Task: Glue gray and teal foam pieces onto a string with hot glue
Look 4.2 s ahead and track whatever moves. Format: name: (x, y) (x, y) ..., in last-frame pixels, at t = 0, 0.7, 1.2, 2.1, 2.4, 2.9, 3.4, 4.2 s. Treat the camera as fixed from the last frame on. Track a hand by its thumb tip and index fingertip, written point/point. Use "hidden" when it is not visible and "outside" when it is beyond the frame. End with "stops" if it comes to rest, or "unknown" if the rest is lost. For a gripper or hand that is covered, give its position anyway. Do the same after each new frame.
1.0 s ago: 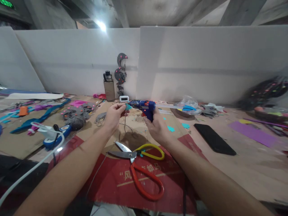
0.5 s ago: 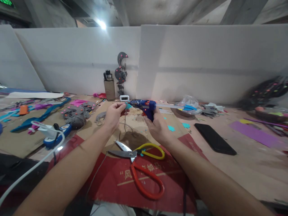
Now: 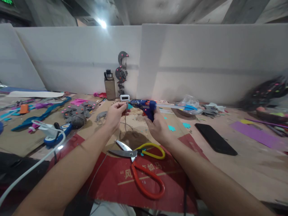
teal and gray foam piece on a string: (130, 107) (130, 107) (127, 104) (139, 113) (140, 114) stops
left hand: (128, 104)/(127, 105) (129, 104)/(127, 105) (126, 103)/(125, 103) (137, 113)/(140, 112) (138, 113)/(140, 112) (142, 112)/(142, 112) stops

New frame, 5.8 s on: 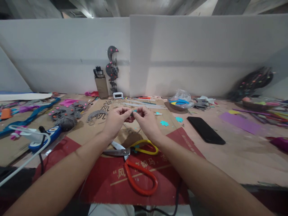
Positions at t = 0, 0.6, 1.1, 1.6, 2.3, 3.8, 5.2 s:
blue hot glue gun: hidden hidden hidden hidden hidden (144, 115) (148, 98)
teal and gray foam piece on a string: (134, 112) (134, 115) (132, 116) (132, 117) (134, 115) (116, 106) (121, 110)
left hand: (133, 110)/(133, 113) (134, 112)/(133, 115) (132, 111)/(132, 114) (133, 115)/(132, 115) (134, 114)/(132, 114) (115, 104)/(113, 104) (120, 107)/(119, 108)
right hand: (134, 112)/(135, 113) (134, 113)/(136, 116) (134, 114)/(135, 117) (132, 116)/(134, 118) (134, 114)/(136, 117) (119, 133)/(121, 137) (143, 110)/(144, 103)

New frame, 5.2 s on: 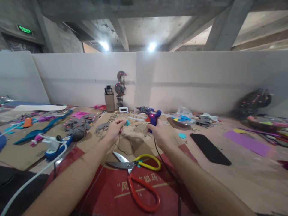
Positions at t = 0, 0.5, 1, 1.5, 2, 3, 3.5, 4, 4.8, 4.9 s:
blue hot glue gun: (152, 114) (143, 118) (141, 121) stops
right hand: (148, 124)/(149, 118) (142, 126)/(142, 120) (141, 128)/(140, 123) (140, 128)/(140, 124) (140, 128)/(140, 122) stops

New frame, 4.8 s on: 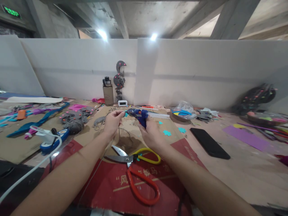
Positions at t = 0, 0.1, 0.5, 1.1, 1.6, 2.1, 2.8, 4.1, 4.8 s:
blue hot glue gun: (140, 115) (140, 115) (140, 114) (144, 119) hidden hidden hidden (146, 124) (146, 124)
teal and gray foam piece on a string: (126, 115) (126, 115) (126, 114) (130, 115) (136, 117) (136, 118) (136, 120) (137, 123) (138, 124)
left hand: (126, 112)/(124, 112) (126, 112)/(124, 112) (126, 112)/(124, 112) (129, 113)/(128, 114) (133, 116)/(133, 116) (135, 116)/(133, 117) (136, 118)/(134, 118) (137, 122)/(137, 121) (139, 122)/(139, 122)
right hand: (140, 123)/(139, 115) (140, 123)/(139, 115) (140, 123)/(140, 115) (143, 125)/(143, 125) (137, 120)/(141, 118) (139, 119)/(139, 120) (139, 119)/(140, 122) stops

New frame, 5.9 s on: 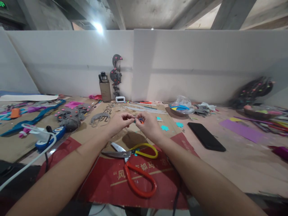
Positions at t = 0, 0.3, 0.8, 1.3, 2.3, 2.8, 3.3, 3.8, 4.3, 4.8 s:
blue hot glue gun: (141, 120) (141, 120) (141, 120) (141, 120) (141, 120) (142, 121) (140, 116) (136, 110) stops
teal and gray foam piece on a string: (135, 120) (134, 120) (134, 121) (135, 120) (118, 105) (121, 108) (122, 109) stops
left hand: (135, 120)/(135, 120) (134, 119)/(133, 120) (135, 119)/(134, 120) (136, 119)/(135, 118) (117, 104)/(115, 104) (120, 106)/(119, 106) (121, 106)/(119, 108) stops
right hand: (137, 119)/(136, 119) (136, 119)/(134, 117) (136, 119)/(135, 119) (137, 119)/(137, 120) (129, 126)/(127, 130) (145, 126)/(147, 124) unknown

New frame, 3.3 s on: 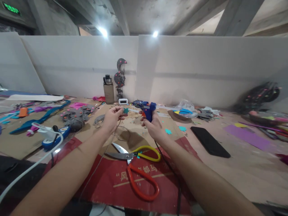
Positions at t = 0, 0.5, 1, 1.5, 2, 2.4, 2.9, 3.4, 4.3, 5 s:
blue hot glue gun: (143, 119) (140, 112) (140, 113) (139, 113) (139, 113) (140, 113) (140, 113) (145, 118) (141, 122) (141, 122)
teal and gray foam piece on a string: (126, 110) (125, 111) (125, 112) (125, 112) (125, 112) (125, 111) (125, 111) (127, 111) (136, 115) (137, 116)
left hand: (125, 108)/(123, 110) (125, 108)/(123, 110) (125, 108)/(123, 111) (125, 109)/(123, 111) (125, 109)/(123, 111) (125, 108)/(123, 111) (124, 109)/(123, 110) (125, 109)/(124, 111) (133, 115)/(134, 115) (136, 115)/(136, 114)

